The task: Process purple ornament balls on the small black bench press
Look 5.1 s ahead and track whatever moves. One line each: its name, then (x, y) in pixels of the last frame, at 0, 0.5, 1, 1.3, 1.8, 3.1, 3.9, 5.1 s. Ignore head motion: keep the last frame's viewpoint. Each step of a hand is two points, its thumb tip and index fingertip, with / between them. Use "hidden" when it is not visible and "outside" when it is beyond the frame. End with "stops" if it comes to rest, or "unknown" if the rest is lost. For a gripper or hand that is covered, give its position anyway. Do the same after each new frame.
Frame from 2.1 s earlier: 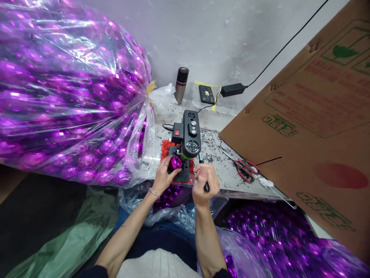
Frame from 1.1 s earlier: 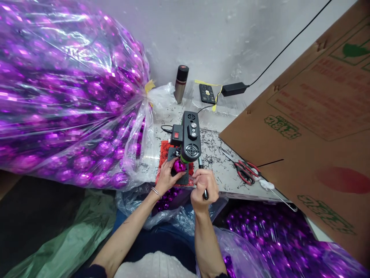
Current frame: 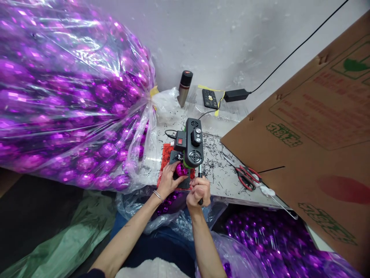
black press lever handle: (200, 195) (210, 195) (203, 195) (203, 195) (213, 192) (210, 195) (201, 195) (212, 194)
purple ornament ball: hidden hidden hidden (142, 145) (163, 165) (181, 169) stops
left hand: (185, 175)/(181, 163) (185, 180)/(181, 166) (141, 151)/(145, 142) (145, 150)/(141, 139) (161, 162)/(163, 161) (183, 175)/(179, 163) (183, 176)/(179, 163) (183, 178)/(179, 165)
right hand: (200, 189)/(190, 191) (206, 182)/(197, 190) (201, 184)/(192, 192) (200, 185)/(192, 192) (209, 175)/(200, 187) (204, 180)/(196, 189) (200, 189)/(190, 191) (207, 180)/(197, 188)

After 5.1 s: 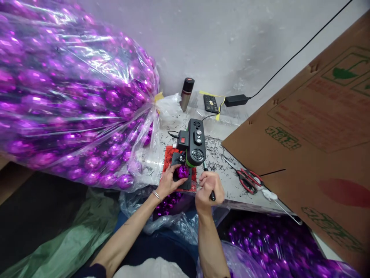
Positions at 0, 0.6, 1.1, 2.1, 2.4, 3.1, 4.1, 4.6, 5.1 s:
black press lever handle: (212, 192) (205, 194) (205, 193) (207, 194) (206, 194) (201, 194) (208, 193) (206, 193) (212, 190)
purple ornament ball: hidden hidden (142, 138) (180, 169) (182, 171) (183, 172) (176, 186) hidden hidden
left hand: (184, 180)/(180, 167) (145, 144)/(145, 134) (148, 139)/(143, 134) (182, 176)/(178, 162) (185, 177)/(181, 164) (186, 178)/(182, 164) (167, 177)/(166, 163) (147, 152)/(148, 144) (170, 167)/(165, 161)
right hand: (207, 179)/(198, 187) (203, 182)/(195, 191) (202, 182)/(194, 191) (204, 180)/(196, 189) (203, 182)/(195, 187) (200, 189)/(191, 191) (206, 179)/(197, 189) (204, 181)/(195, 191) (209, 174)/(200, 187)

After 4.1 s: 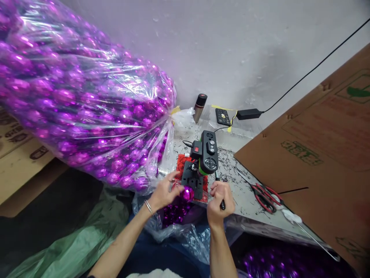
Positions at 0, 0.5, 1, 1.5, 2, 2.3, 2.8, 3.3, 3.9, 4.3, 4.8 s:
black press lever handle: (222, 201) (219, 201) (226, 198) (224, 201) (215, 202) (214, 202) (213, 203) (225, 200) (219, 202) (220, 202) (225, 200)
purple ornament ball: hidden hidden (181, 173) (193, 179) (195, 181) (194, 181) (194, 181) (189, 188) hidden hidden hidden
purple ornament ball: hidden hidden hidden hidden hidden hidden hidden hidden hidden (165, 154) (188, 173)
left hand: (180, 183)/(179, 170) (162, 158)/(163, 151) (183, 173)/(178, 168) (195, 185)/(190, 174) (196, 186)/(191, 175) (197, 187)/(191, 175) (197, 186)/(191, 175) (192, 199)/(190, 183) (167, 144)/(162, 143) (164, 148)/(164, 147) (187, 174)/(182, 169)
right hand: (220, 187)/(211, 196) (217, 189)/(208, 198) (223, 182)/(214, 193) (220, 186)/(211, 192) (214, 195)/(204, 198) (214, 197)/(204, 199) (213, 197)/(204, 199) (222, 184)/(213, 194) (218, 190)/(208, 198) (219, 189)/(209, 197) (220, 185)/(212, 194)

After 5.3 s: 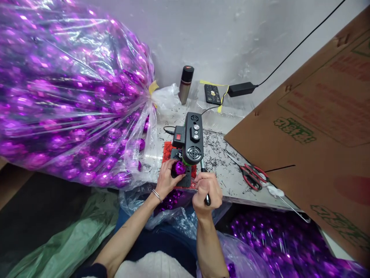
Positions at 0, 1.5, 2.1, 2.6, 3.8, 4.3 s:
purple ornament ball: (179, 168) (181, 169) (160, 206) hidden hidden hidden
purple ornament ball: (140, 144) (140, 144) (139, 142) (139, 147) (180, 166) (183, 168)
left hand: (183, 173)/(178, 161) (184, 173)/(179, 160) (143, 145)/(144, 137) (146, 150)/(138, 136) (184, 172)/(178, 158) (186, 175)/(181, 160)

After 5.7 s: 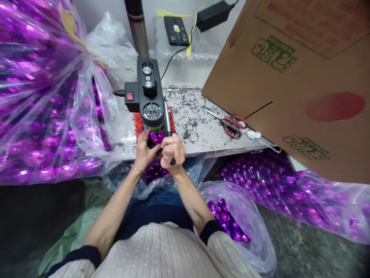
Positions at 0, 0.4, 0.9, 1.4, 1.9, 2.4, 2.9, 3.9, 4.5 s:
purple ornament ball: hidden hidden hidden hidden (103, 111) (105, 122) (146, 141) (155, 138) (159, 138)
left hand: (162, 143)/(153, 131) (161, 140)/(154, 129) (162, 180)/(161, 171) (105, 110)/(103, 100) (116, 118)/(101, 107) (94, 115)/(107, 113) (147, 138)/(145, 134) (159, 143)/(152, 131) (165, 144)/(156, 130)
right hand: (164, 151)/(160, 152) (163, 132)/(158, 142) (169, 139)/(160, 150) (169, 140)/(161, 154) (169, 141)/(162, 154) (169, 142)/(162, 154) (168, 136)/(163, 150) stops

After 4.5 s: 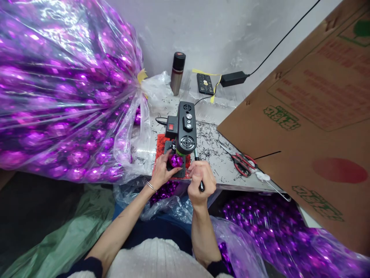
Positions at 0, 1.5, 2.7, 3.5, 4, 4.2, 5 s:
black press lever handle: (201, 183) (193, 182) (196, 184) (200, 182) (199, 183) (198, 183) (194, 183)
purple ornament ball: hidden hidden hidden (153, 154) (171, 159) (174, 160) (177, 160)
left hand: (180, 167)/(174, 153) (178, 165)/(174, 153) (144, 123)/(144, 113) (149, 150)/(156, 152) (175, 163)/(170, 152) (177, 165)/(174, 153) (181, 164)/(177, 153)
right hand: (196, 168)/(187, 177) (193, 177)/(183, 180) (194, 172)/(185, 181) (197, 169)/(188, 179) (195, 169)/(186, 178) (195, 170)/(187, 179) (193, 177)/(184, 181)

